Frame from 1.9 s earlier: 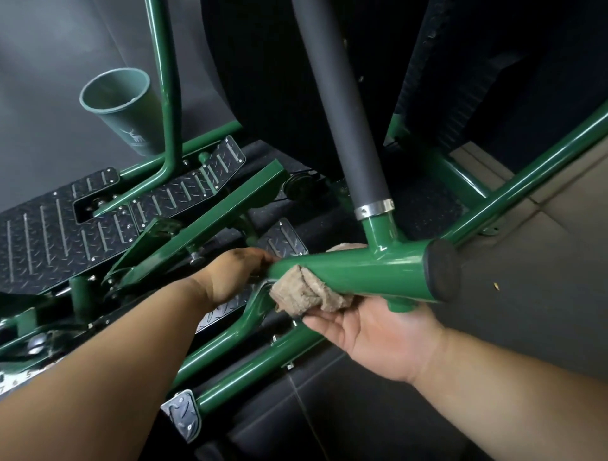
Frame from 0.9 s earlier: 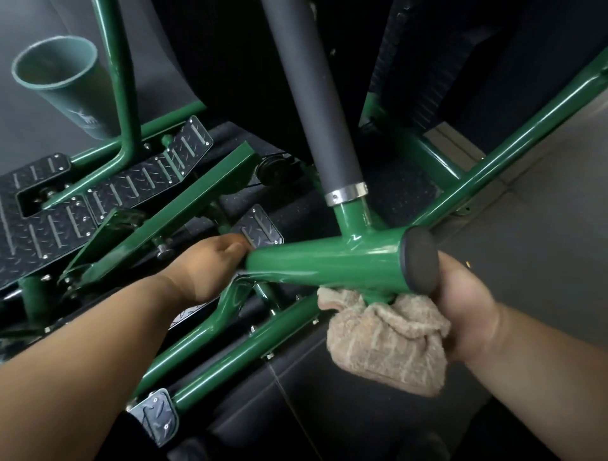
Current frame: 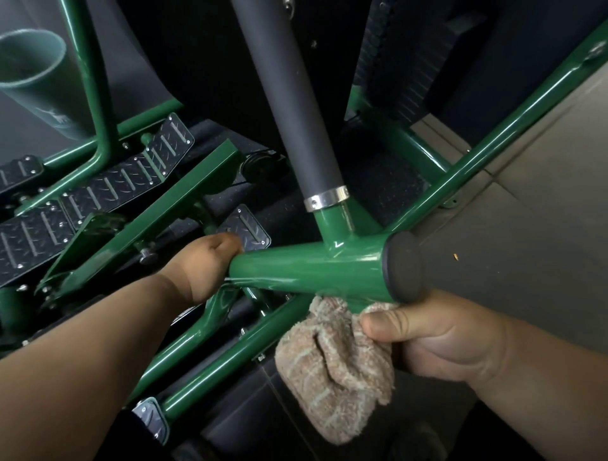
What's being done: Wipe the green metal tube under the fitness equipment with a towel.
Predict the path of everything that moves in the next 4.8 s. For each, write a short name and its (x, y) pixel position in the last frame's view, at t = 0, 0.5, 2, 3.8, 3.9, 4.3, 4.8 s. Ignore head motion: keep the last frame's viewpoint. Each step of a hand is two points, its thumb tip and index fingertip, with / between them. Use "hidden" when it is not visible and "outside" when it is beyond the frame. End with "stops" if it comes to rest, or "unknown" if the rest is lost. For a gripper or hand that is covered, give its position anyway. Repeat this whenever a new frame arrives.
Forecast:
beige striped towel: (334, 366) (339, 355) (427, 289) hidden (417, 285) (435, 269) (444, 284)
right hand: (356, 324)/(324, 318) (377, 323)/(340, 326) (379, 288)/(388, 241) unknown

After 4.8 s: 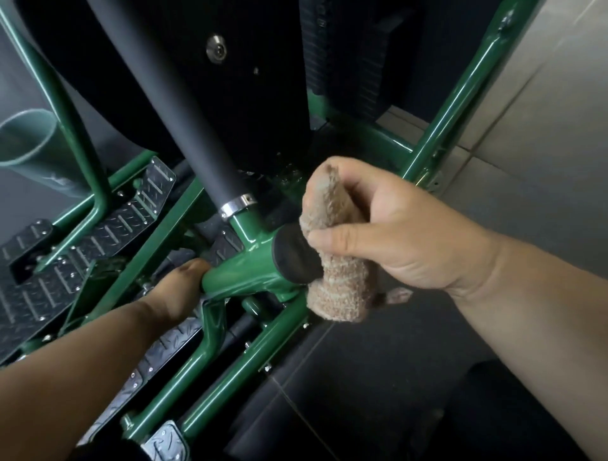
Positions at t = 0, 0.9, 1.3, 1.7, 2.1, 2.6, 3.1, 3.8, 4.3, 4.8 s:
beige striped towel: (339, 261) (336, 251) (343, 238) (335, 255) (335, 244) (324, 286) (231, 235) (195, 253) (227, 304) (195, 304)
left hand: (204, 290)/(213, 285) (239, 250)/(251, 257) (239, 248)/(240, 265) (239, 265)/(236, 266) (239, 267)/(236, 269) (232, 263)/(240, 264) (230, 232)/(232, 223) (194, 267)/(198, 267) (225, 301)/(222, 275) (195, 308)/(205, 309)
right hand: (308, 242)/(318, 219) (288, 224)/(300, 220) (298, 208)/(306, 206) (329, 238)/(310, 253) (300, 214)/(283, 204) (295, 238)/(287, 234) (256, 229)/(242, 207) (270, 290)/(256, 275) unknown

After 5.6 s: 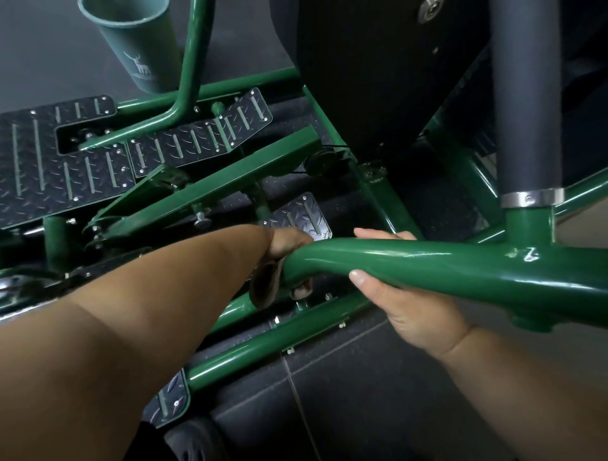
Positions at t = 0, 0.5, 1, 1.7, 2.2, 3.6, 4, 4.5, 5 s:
beige striped towel: (269, 287) (260, 299) (322, 292) (301, 287) (256, 310) (238, 323) (165, 351) (215, 345) (227, 323)
right hand: (355, 272)/(352, 234) (358, 269)/(352, 240) (365, 273)/(339, 258) (354, 268)/(353, 240) (351, 267)/(349, 239) (280, 284)/(279, 263) (276, 289)/(275, 272) (275, 290)/(273, 269) (278, 291)/(274, 266)

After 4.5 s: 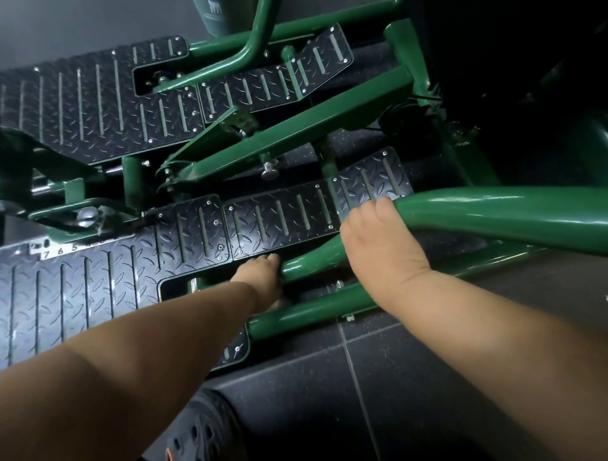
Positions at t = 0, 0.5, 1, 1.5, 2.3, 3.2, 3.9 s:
beige striped towel: (275, 300) (290, 280) (326, 266) (330, 269) (270, 290) (330, 271) (355, 256)
left hand: (280, 287)/(275, 267) (287, 284)/(290, 252) (327, 247)/(336, 239) (318, 253)/(344, 239) (265, 294)/(261, 268) (337, 271)/(325, 248) (363, 278)/(360, 214)
right hand: (369, 243)/(355, 225) (370, 246)/(356, 222) (355, 238)/(353, 218) (390, 245)/(366, 205) (385, 261)/(363, 226) (382, 294)/(357, 257) (376, 274)/(360, 256)

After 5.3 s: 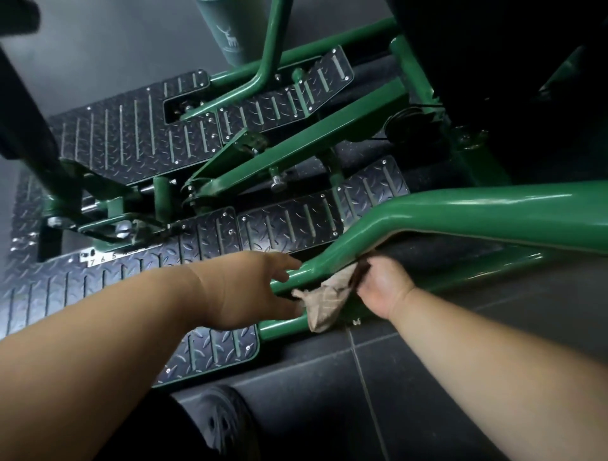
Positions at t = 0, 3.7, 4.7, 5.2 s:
beige striped towel: (328, 297) (410, 244) (310, 311) (267, 313)
left hand: (306, 307)/(302, 254) (285, 278)/(292, 251) (268, 292)/(275, 269) (252, 289)/(262, 274)
right hand: (357, 250)/(344, 245) (416, 195)/(412, 210) (321, 328)/(311, 300) (279, 316)/(284, 314)

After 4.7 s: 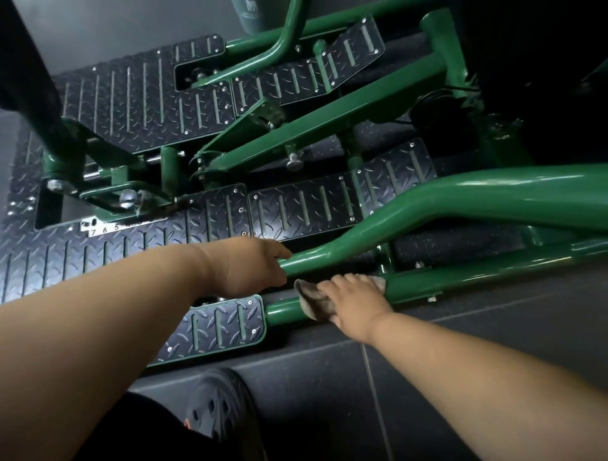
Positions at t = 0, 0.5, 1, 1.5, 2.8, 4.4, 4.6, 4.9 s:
beige striped towel: (321, 298) (275, 296) (305, 297) (324, 303) (411, 269) hidden (436, 307) (410, 279)
left hand: (285, 274)/(291, 250) (267, 269)/(277, 254) (277, 263)/(282, 246) (289, 260)/(289, 239) (290, 262)/(292, 242) (309, 278)/(308, 269) (306, 279)/(306, 259) (309, 268)/(309, 248)
right hand: (332, 316)/(322, 286) (288, 300)/(292, 299) (291, 319)/(275, 292) (325, 339)/(292, 325) (410, 270)/(418, 278) unknown

